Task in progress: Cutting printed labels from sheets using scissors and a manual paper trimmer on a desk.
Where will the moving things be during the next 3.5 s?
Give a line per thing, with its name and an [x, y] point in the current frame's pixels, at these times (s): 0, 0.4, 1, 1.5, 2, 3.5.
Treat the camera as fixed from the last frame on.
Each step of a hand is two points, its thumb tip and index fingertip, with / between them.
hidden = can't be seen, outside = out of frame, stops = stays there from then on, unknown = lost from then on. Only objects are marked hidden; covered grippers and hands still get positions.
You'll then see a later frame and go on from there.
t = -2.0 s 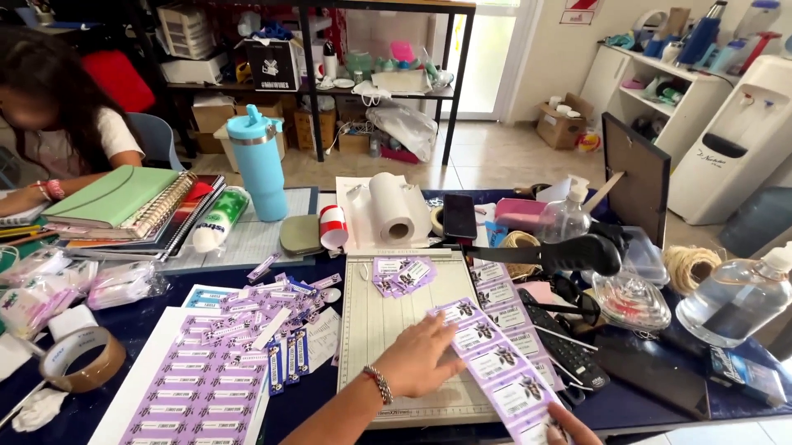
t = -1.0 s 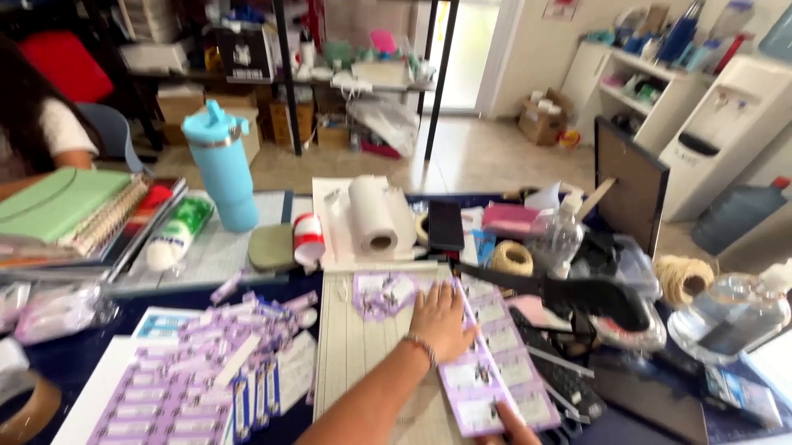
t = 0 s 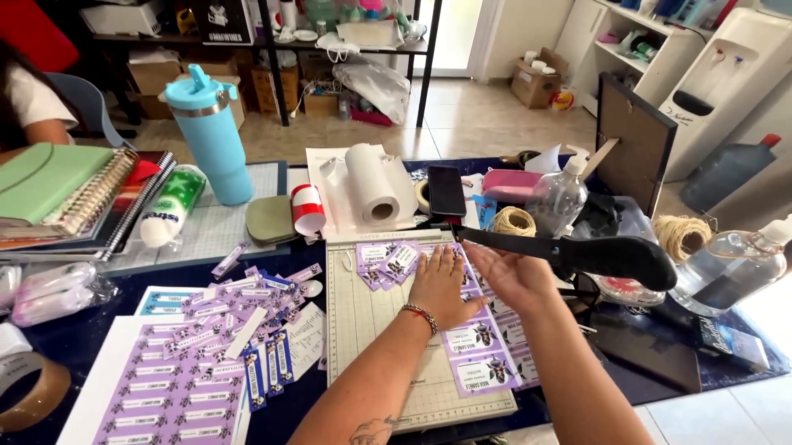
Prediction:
left hand: [490, 298]/[461, 259] [495, 300]/[467, 260] [496, 316]/[470, 265] [494, 321]/[468, 263] [497, 338]/[469, 265] [497, 339]/[470, 265]
right hand: [510, 233]/[487, 235] [560, 307]/[541, 293] [475, 398]/[493, 347] [521, 376]/[519, 346] [523, 385]/[526, 355] [518, 385]/[523, 355]

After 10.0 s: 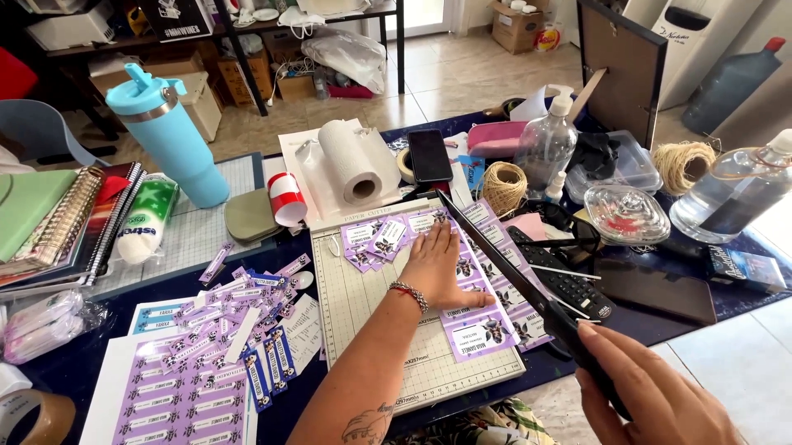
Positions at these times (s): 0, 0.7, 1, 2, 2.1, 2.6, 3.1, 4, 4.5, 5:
purple printed label strip: [463, 284] [465, 286] [462, 289] [465, 289] [465, 289] [465, 288] [465, 294] [420, 379] [419, 348] [437, 328]
black-handled paper trimmer blade arm: [547, 311] [536, 329] [530, 324] [531, 326] [530, 327] [519, 338] [548, 330] [570, 342] [570, 342] [565, 353]
thin white paper offcut: hidden hidden hidden hidden hidden hidden hidden hidden [601, 167] [573, 199]
left hand: [495, 302]/[456, 229] [498, 309]/[456, 230] [498, 316]/[456, 232] [501, 319]/[458, 233] [500, 321]/[458, 233] [500, 321]/[459, 233] [509, 351]/[474, 266] [474, 379]/[455, 381] [498, 393]/[463, 340] [507, 369]/[479, 319]
right hand: [590, 374]/[584, 324] [573, 410]/[568, 354] [551, 408]/[558, 348] [564, 408]/[559, 350] [559, 407]/[558, 352] [544, 426]/[545, 372] [584, 394]/[572, 366] [510, 290]/[547, 244] [592, 248]/[587, 226] [566, 410]/[589, 338]

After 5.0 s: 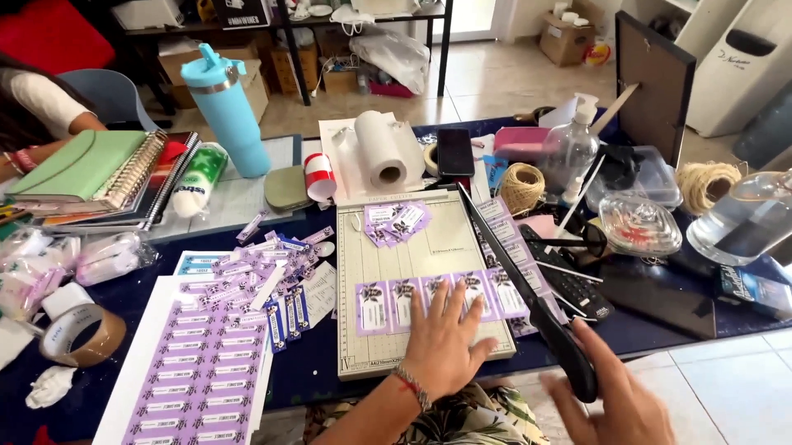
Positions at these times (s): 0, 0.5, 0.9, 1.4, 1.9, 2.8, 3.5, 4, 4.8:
black-handled paper trimmer blade arm: [535, 303] [513, 293] [516, 305] [510, 310] [512, 313] [513, 311] [514, 315] [511, 307] [510, 316]
right hand: [547, 387]/[577, 324] [549, 365]/[566, 345] [542, 377]/[556, 359] [540, 381]/[555, 362] [539, 383]/[554, 363] [539, 387]/[556, 367] [540, 390]/[557, 367] [540, 387]/[555, 368] [542, 382]/[557, 361]

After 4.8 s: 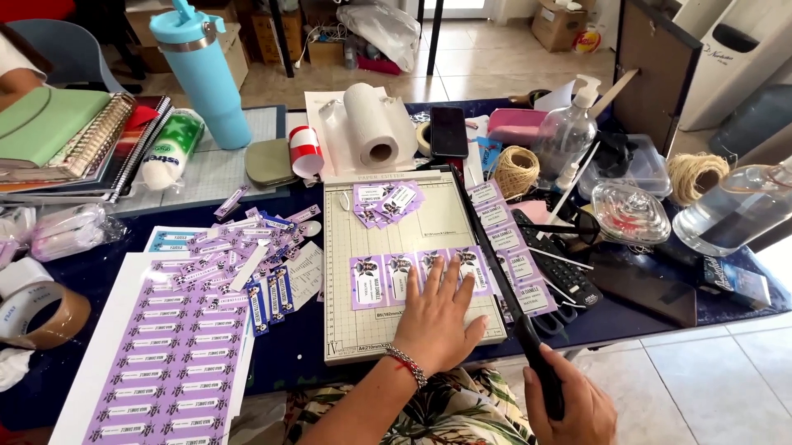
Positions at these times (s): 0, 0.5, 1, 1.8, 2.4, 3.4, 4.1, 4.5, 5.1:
purple printed label strip: [421, 277] [421, 277] [420, 277] [421, 278] [420, 277] [431, 275] [441, 276] [450, 271] [447, 269]
black-handled paper trimmer blade arm: [512, 307] [512, 308] [510, 307] [510, 306] [513, 299] [530, 275] [526, 292] [512, 298] [508, 303]
left hand: [488, 317]/[472, 274] [488, 317]/[473, 274] [488, 317]/[473, 274] [488, 318]/[473, 275] [485, 314]/[467, 269] [495, 252]/[505, 260] [457, 290]/[456, 255] [470, 283]/[470, 253] [471, 282]/[470, 253]
right hand: [529, 370]/[545, 349] [527, 370]/[545, 351] [526, 371]/[543, 353] [526, 380]/[545, 357] [533, 367]/[552, 344] [551, 323]/[570, 297] [543, 345]/[564, 320] [532, 364]/[552, 348] [525, 366]/[545, 354]

